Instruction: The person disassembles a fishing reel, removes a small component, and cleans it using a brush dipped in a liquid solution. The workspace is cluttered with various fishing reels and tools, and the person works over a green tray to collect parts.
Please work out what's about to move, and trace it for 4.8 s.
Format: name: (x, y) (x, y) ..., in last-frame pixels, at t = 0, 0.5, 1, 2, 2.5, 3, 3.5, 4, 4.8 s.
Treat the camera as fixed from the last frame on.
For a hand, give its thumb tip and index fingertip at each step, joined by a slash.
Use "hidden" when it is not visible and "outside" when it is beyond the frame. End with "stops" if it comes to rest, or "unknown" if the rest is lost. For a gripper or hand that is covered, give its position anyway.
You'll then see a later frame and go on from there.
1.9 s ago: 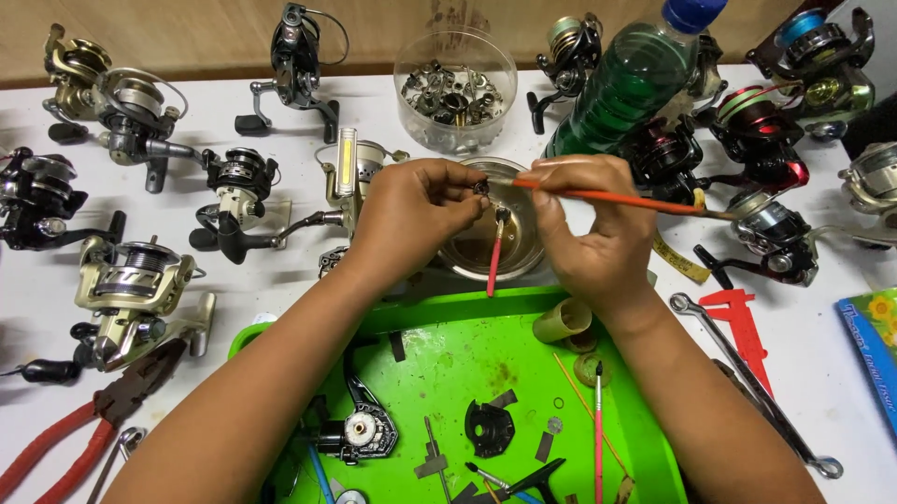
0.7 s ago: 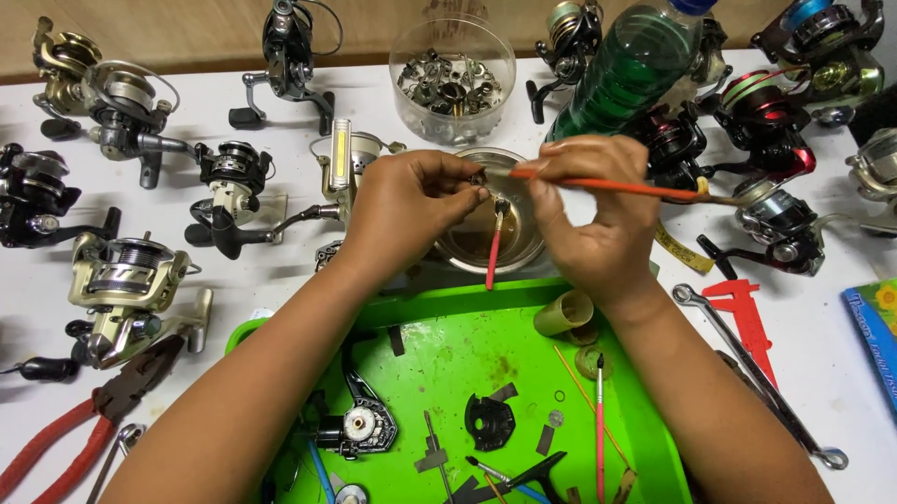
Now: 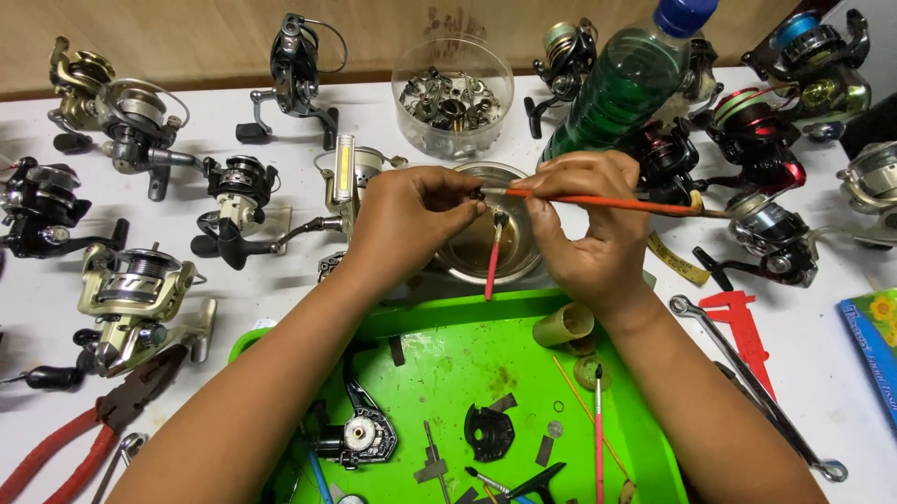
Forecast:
long orange-handled paintbrush: (607, 202) (599, 205) (603, 203) (598, 156) (591, 197) (595, 205) (592, 210) (595, 214) (591, 217)
right hand: (532, 193)/(536, 190) (528, 194)/(529, 191) (534, 188)/(536, 189) (540, 182)/(539, 174) (519, 193)/(519, 192) (523, 195)/(522, 195) (521, 198)/(521, 197) stops

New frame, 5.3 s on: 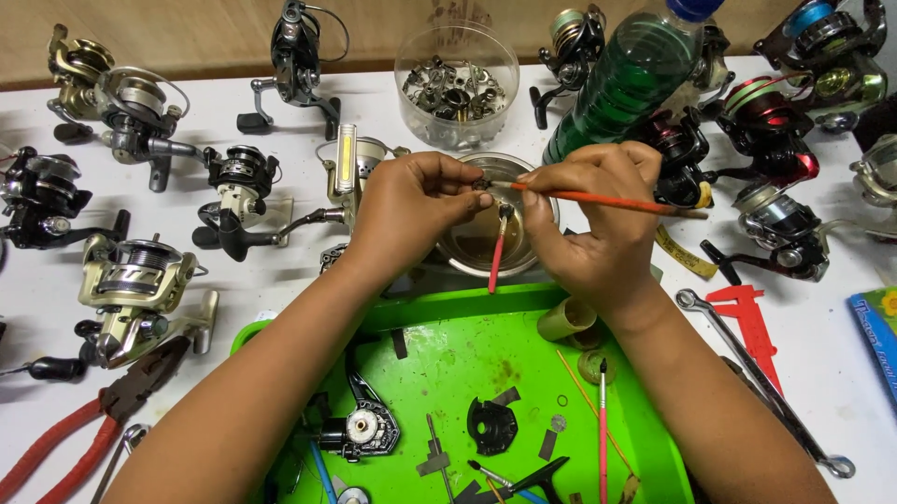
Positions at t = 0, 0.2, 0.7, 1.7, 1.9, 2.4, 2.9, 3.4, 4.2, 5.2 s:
long orange-handled paintbrush: (598, 199) (616, 192) (599, 203) (614, 187) (612, 189) (612, 187) (601, 194) (612, 188) (611, 192) (605, 197)

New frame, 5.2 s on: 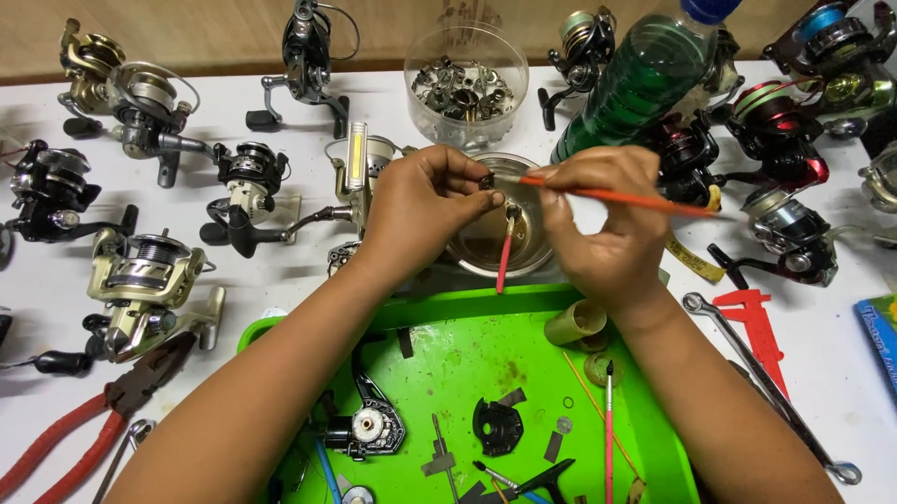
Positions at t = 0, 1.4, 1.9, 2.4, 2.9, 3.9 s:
long orange-handled paintbrush: (618, 197) (554, 163) (638, 167) (631, 186) (615, 197) (612, 202)
left hand: (490, 199)/(481, 177) (487, 195)/(486, 170) (482, 191)/(486, 160) (487, 195)/(481, 165) (497, 198)/(490, 174) (498, 195)/(489, 179)
right hand: (546, 183)/(551, 186) (524, 194)/(522, 194) (561, 169)/(561, 164) (548, 174)/(549, 172) (539, 179)/(539, 178) (538, 190)/(539, 187)

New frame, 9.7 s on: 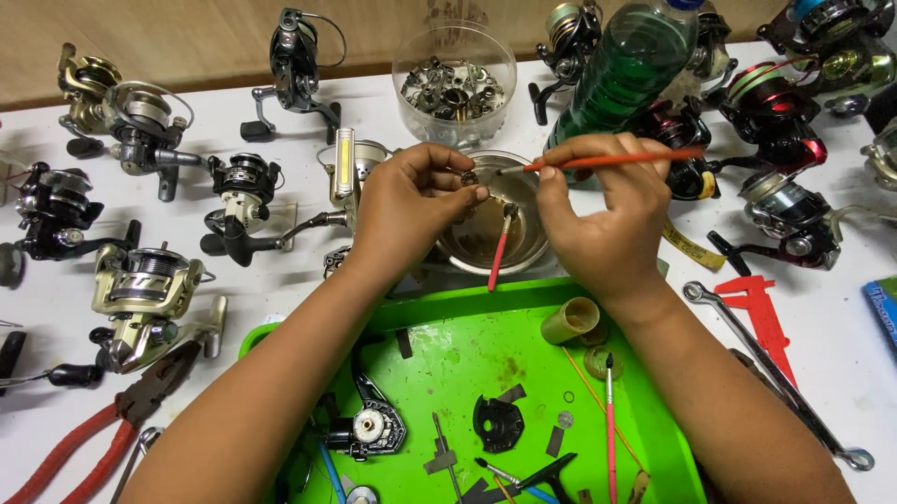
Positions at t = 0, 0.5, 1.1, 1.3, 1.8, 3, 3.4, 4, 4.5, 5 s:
long orange-handled paintbrush: (611, 160) (596, 190) (588, 194) (600, 180) (604, 182) stops
right hand: (549, 168)/(544, 165) (528, 179)/(525, 178) (523, 182)/(523, 183) (535, 174)/(532, 173) (535, 177)/(532, 177) (530, 182)/(529, 182) (525, 182)/(525, 182) (535, 177)/(537, 178) stops

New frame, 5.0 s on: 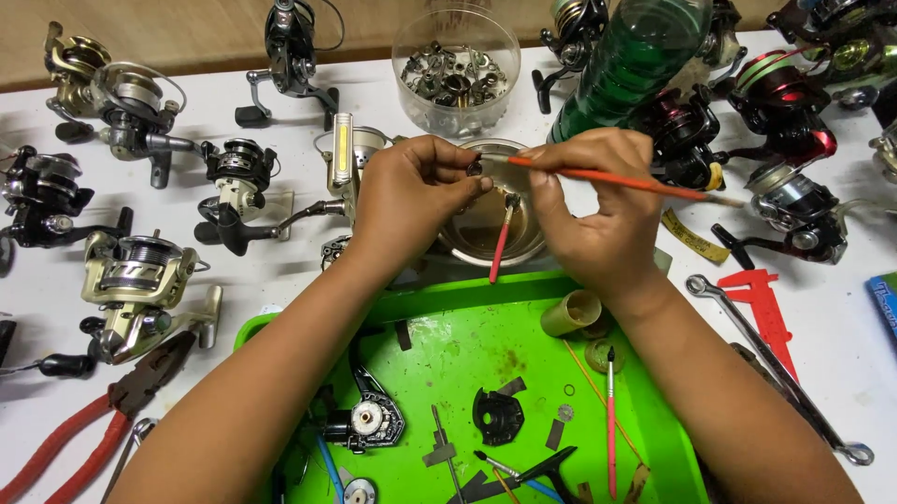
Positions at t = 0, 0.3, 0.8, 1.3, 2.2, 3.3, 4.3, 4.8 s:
long orange-handled paintbrush: (611, 178) (606, 183) (613, 178) (617, 174) (599, 188) (585, 141) (606, 182) (612, 177)

